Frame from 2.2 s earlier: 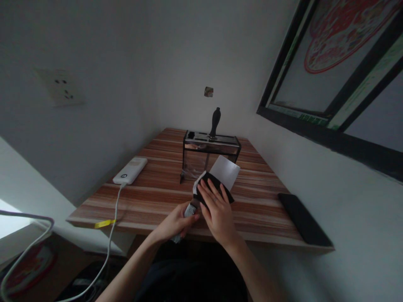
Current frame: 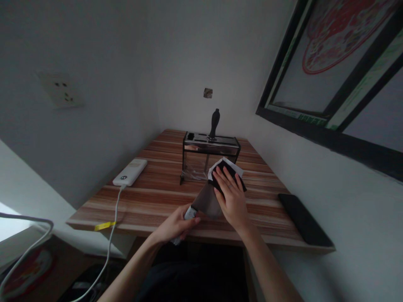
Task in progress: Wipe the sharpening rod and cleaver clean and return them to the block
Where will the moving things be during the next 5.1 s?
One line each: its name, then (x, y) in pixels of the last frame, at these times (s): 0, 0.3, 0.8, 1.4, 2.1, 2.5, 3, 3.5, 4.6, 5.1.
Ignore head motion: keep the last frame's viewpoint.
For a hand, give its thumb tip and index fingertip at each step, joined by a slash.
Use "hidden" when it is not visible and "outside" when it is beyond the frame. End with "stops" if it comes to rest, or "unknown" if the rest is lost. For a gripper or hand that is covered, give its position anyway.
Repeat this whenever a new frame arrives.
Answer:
steel cleaver with grey handle: (212, 194) (213, 194) (211, 193) (216, 186) (218, 183) (212, 193) (213, 194) (210, 194) (217, 185) (216, 186)
black and white cleaning cloth: (226, 175) (232, 169) (225, 176) (202, 207) (211, 195) (222, 182) (232, 168) (225, 175) (203, 205) (215, 187)
left hand: (201, 220)/(196, 220) (202, 221)/(196, 221) (201, 219)/(198, 219) (192, 225)/(194, 215) (202, 218)/(198, 218) (202, 219)/(197, 219) (202, 220)/(195, 221) (201, 219)/(195, 220) (193, 225)/(196, 216) (203, 220)/(198, 218)
right hand: (216, 188)/(212, 172) (222, 178)/(220, 161) (216, 187)/(212, 171) (193, 223)/(184, 203) (203, 210)/(195, 193) (214, 194)/(207, 178) (223, 177)/(220, 162) (216, 187)/(211, 171) (195, 221)/(186, 203) (208, 202)/(200, 187)

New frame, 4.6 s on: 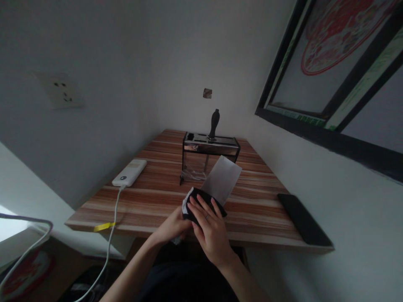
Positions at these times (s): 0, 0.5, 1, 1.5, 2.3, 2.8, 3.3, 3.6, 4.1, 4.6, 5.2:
steel cleaver with grey handle: (217, 185) (216, 186) (213, 194) (213, 194) (216, 186) (216, 184) (214, 188) (211, 193) (212, 193) (218, 181) (216, 186)
black and white cleaning cloth: (203, 206) (215, 188) (230, 170) (233, 168) (203, 207) (204, 203) (217, 183) (225, 169) (228, 166) (212, 190) (203, 207)
left hand: (193, 225)/(196, 216) (203, 220)/(198, 219) (203, 221)/(199, 219) (203, 221)/(197, 220) (189, 227)/(192, 222) (195, 223)/(193, 222) (202, 218)/(195, 218) (202, 219)/(197, 219) (202, 219)/(197, 219) (201, 218)/(196, 217) (192, 226)/(195, 219)
right hand: (195, 222)/(186, 204) (208, 202)/(200, 187) (222, 180)/(216, 166) (224, 176)/(220, 163) (195, 224)/(186, 205) (196, 219)/(188, 201) (210, 196)/(202, 182) (218, 180)/(212, 166) (219, 175)/(214, 160) (204, 205)/(196, 188) (195, 224)/(186, 205)

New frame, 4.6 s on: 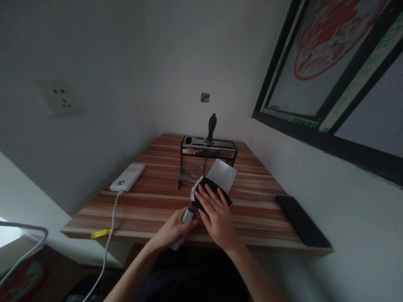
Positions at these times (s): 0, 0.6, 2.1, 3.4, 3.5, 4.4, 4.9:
steel cleaver with grey handle: (216, 184) (214, 189) (210, 197) (215, 189) (215, 188) (208, 196) (210, 197)
black and white cleaning cloth: (210, 193) (201, 210) (225, 169) (201, 210) (202, 209) (222, 176) (228, 168)
left hand: (199, 222)/(194, 221) (191, 231)/(193, 223) (199, 223)/(195, 222) (189, 231)/(193, 223) (192, 230)/(192, 226) (200, 223)/(195, 223) (199, 224)/(196, 224)
right hand: (202, 209)/(194, 192) (193, 228)/(184, 209) (216, 179)/(211, 166) (193, 227)/(184, 208) (194, 226)/(185, 208) (213, 188)/(208, 173) (220, 176)/(216, 162)

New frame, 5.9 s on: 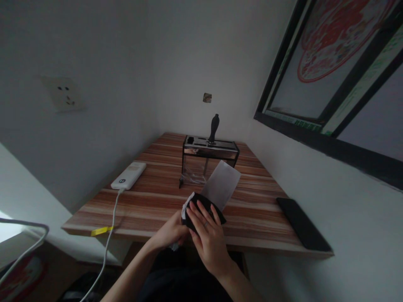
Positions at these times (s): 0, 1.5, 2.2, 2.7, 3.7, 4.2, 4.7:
steel cleaver with grey handle: (216, 190) (211, 197) (216, 184) (214, 189) (212, 191) (211, 195) (210, 194)
black and white cleaning cloth: (202, 211) (228, 170) (209, 195) (202, 210) (216, 186) (228, 167) (218, 180)
left hand: (190, 231)/(195, 221) (200, 224)/(196, 223) (198, 221)/(194, 220) (191, 229)/(193, 225) (200, 220)/(193, 221) stops
right hand: (193, 228)/(185, 210) (220, 181)/(215, 166) (201, 211)/(192, 194) (195, 226)/(186, 207) (208, 199)/(201, 184) (220, 175)/(216, 162) (209, 193)/(203, 178)

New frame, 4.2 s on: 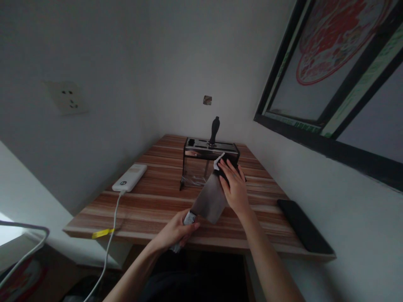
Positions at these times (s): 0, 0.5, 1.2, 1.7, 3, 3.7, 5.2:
steel cleaver with grey handle: (212, 197) (211, 196) (215, 191) (218, 187) (210, 198) (215, 191) (212, 199)
black and white cleaning cloth: (229, 169) (219, 182) (202, 212) (209, 202) (220, 183) (203, 211) (229, 169)
left hand: (201, 224)/(194, 225) (201, 223)/(194, 223) (190, 232)/(195, 225) (201, 223)/(197, 223) (201, 224)/(196, 224) (193, 231)/(195, 224) (201, 226)/(197, 226)
right hand: (221, 177)/(217, 164) (210, 195)/(204, 180) (195, 229)/(186, 210) (202, 218)/(193, 202) (212, 196)/(206, 181) (195, 229)/(186, 211) (222, 178)/(217, 164)

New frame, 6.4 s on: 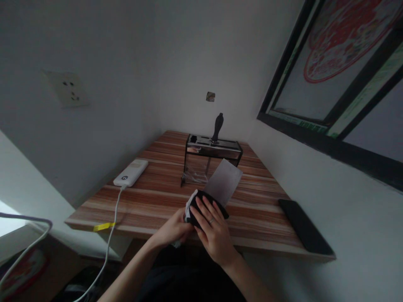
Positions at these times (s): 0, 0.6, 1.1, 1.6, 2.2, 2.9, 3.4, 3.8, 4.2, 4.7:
steel cleaver with grey handle: (219, 188) (217, 191) (214, 197) (213, 198) (216, 188) (216, 187) (213, 196) (212, 195) (217, 185) (215, 188)
black and white cleaning cloth: (205, 207) (218, 188) (234, 169) (230, 174) (203, 210) (216, 187) (231, 168) (231, 168) (207, 200) (203, 209)
left hand: (194, 229)/(195, 225) (202, 222)/(198, 220) (202, 224)/(200, 222) (202, 224)/(198, 223) (191, 227)/(193, 220) (202, 220)/(197, 220) (202, 223)/(196, 222) (202, 222)/(196, 222) (199, 222)/(195, 219) (191, 226)/(193, 220)
right hand: (198, 225)/(190, 207) (210, 202)/(204, 185) (225, 177)/(223, 163) (221, 185)/(217, 170) (195, 227)/(187, 208) (208, 201)/(202, 186) (223, 177)/(219, 164) (222, 177)/(219, 162) (198, 216)/(191, 199) (194, 225)/(186, 206)

